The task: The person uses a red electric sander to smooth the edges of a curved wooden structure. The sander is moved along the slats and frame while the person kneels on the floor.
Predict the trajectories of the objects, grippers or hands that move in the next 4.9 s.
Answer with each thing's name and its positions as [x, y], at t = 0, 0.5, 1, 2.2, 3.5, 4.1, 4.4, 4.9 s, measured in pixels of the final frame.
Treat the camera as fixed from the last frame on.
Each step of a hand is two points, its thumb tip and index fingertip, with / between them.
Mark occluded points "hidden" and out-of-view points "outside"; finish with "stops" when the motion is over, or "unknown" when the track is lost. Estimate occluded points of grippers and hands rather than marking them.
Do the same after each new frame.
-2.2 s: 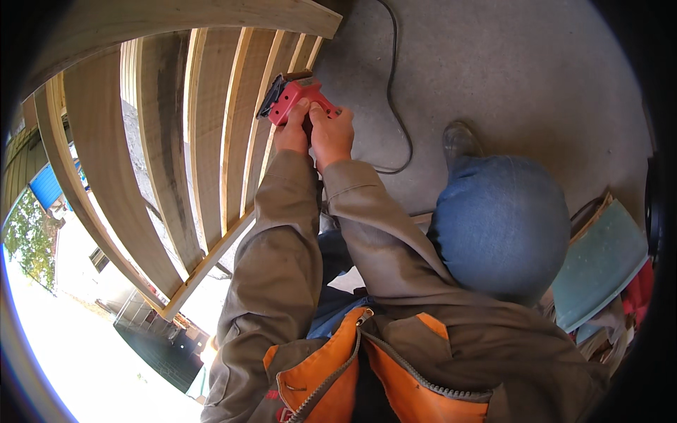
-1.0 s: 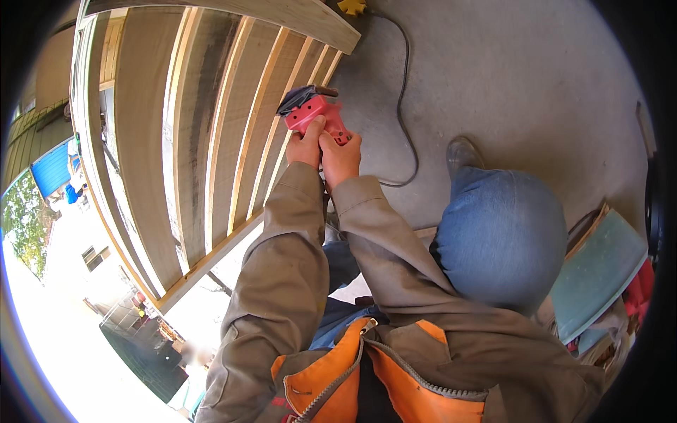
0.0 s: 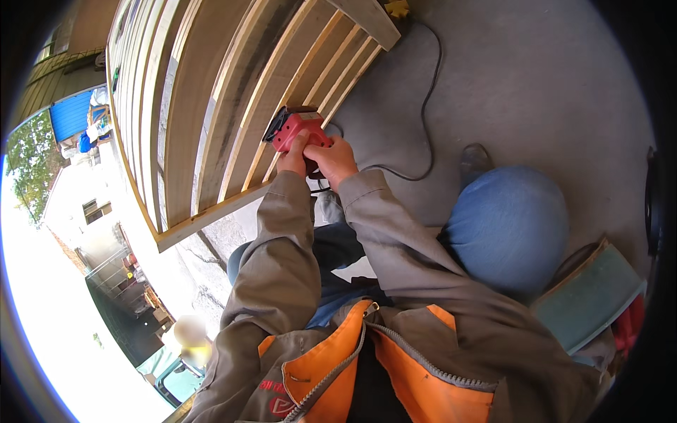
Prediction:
red electric sander: [297, 131] [308, 108] [327, 82] [330, 95] [293, 166] [283, 181] [281, 181] [283, 164]
left hand: [303, 131]/[302, 135] [316, 107]/[316, 112] [336, 80]/[335, 87] [342, 102]/[334, 107] [300, 171]/[299, 176] [284, 187]/[286, 187] [280, 187]/[284, 186] [284, 167]/[288, 168]
right hand: [305, 147]/[313, 143] [320, 120]/[329, 122] [339, 94]/[347, 99] [338, 112]/[345, 115] [296, 181]/[307, 181] [282, 197]/[298, 195] [279, 197]/[297, 194] [286, 178]/[300, 175]

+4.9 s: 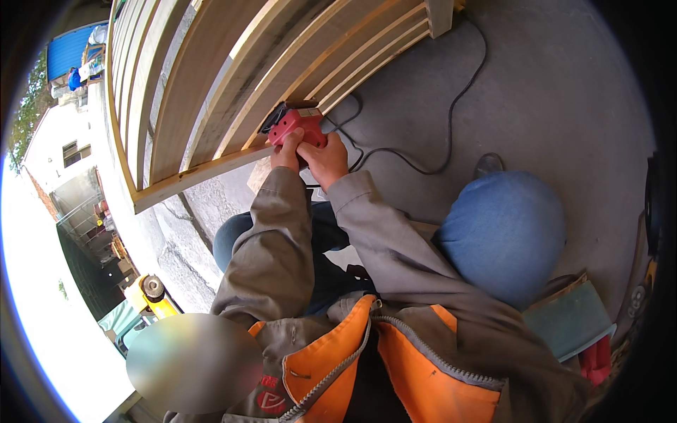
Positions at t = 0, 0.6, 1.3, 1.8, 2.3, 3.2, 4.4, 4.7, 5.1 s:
red electric sander: [295, 126] [320, 106] [348, 95] [318, 119] [297, 141] [303, 127] [321, 121] [313, 131] [302, 137]
left hand: [296, 130]/[297, 132] [323, 110]/[319, 111] [358, 107]/[338, 106] [324, 131]/[316, 129] [301, 148]/[296, 148] [304, 133]/[303, 135] [328, 131]/[320, 132] [319, 137]/[314, 140] [306, 143]/[303, 147]
right hand: [298, 143]/[313, 142] [322, 124]/[335, 124] [346, 116]/[351, 117] [317, 143]/[327, 141] [294, 161]/[309, 161] [303, 146]/[318, 144] [324, 140]/[331, 141] [314, 149]/[324, 149] [304, 156]/[315, 156]

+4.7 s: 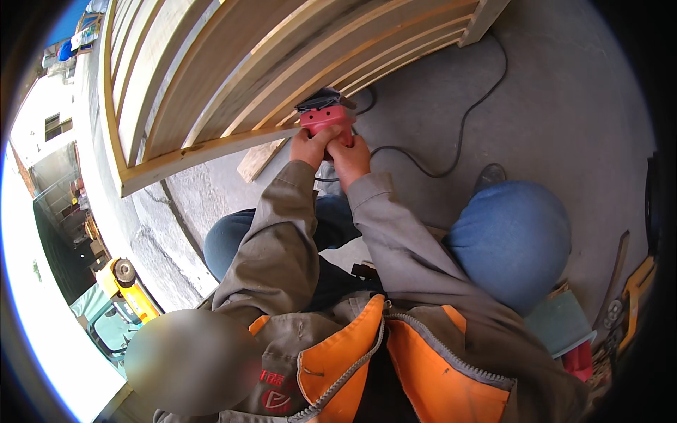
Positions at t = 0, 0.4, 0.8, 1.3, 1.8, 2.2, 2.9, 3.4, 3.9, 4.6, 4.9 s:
red electric sander: [327, 118] [313, 124] [295, 124] [330, 108] [364, 132] [381, 140] [355, 153] [353, 146] [363, 149] [391, 94] [390, 86]
left hand: [335, 127]/[325, 128] [319, 131]/[311, 134] [295, 130]/[295, 132] [342, 113]/[335, 116] [380, 149]/[371, 144] [398, 160]/[387, 150] [369, 167]/[361, 160] [364, 159]/[362, 159] [378, 156]/[373, 155] [407, 111]/[380, 112] [406, 101]/[378, 104]
right hand: [327, 138]/[334, 139] [314, 145]/[324, 145] [293, 145]/[313, 145] [337, 128]/[353, 130] [371, 159]/[387, 150] [387, 169]/[401, 155] [362, 186]/[375, 168] [365, 172]/[380, 155] [371, 172]/[375, 162] [395, 126]/[392, 115] [398, 117]/[394, 107]

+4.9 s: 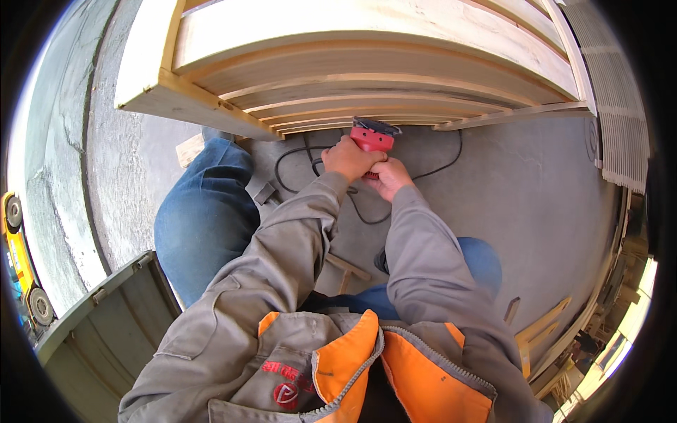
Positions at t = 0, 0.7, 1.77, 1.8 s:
red electric sander: [372, 139] [323, 140] [347, 139] [356, 138]
left hand: [385, 157]/[353, 148] [339, 152]/[312, 151] [357, 160]/[339, 152] [363, 160]/[344, 151]
right hand: [366, 166]/[364, 156] [323, 163]/[320, 154] [339, 164]/[337, 156] [344, 162]/[343, 155]

